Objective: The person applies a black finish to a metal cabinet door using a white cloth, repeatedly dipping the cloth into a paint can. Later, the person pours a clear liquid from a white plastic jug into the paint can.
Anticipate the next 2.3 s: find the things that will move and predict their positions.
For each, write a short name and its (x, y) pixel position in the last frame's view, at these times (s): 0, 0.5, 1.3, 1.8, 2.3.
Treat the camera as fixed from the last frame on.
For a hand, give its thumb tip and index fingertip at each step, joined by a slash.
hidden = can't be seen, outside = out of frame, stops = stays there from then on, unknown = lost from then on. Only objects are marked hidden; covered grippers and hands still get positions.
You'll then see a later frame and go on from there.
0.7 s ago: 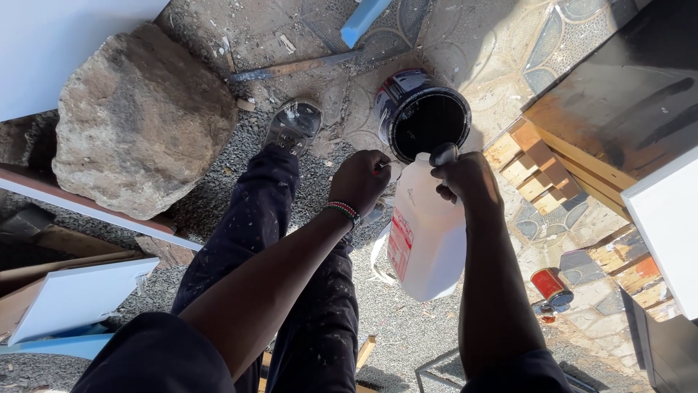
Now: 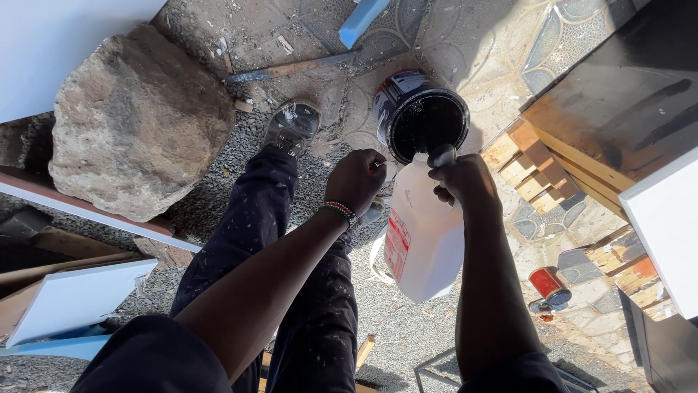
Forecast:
white plastic jug: (423, 231) (369, 179) (295, 4) (292, 1) outside
black-stained white cloth: (442, 156) (395, 169) outside outside (363, 49)
small red jug cap: (374, 166) (338, 139) hidden hidden hidden
left hand: (384, 168)/(385, 164) (358, 131)/(361, 124) outside outside outside
right hand: (435, 174)/(439, 177) (376, 172)/(382, 180) outside outside (337, 40)/(334, 50)

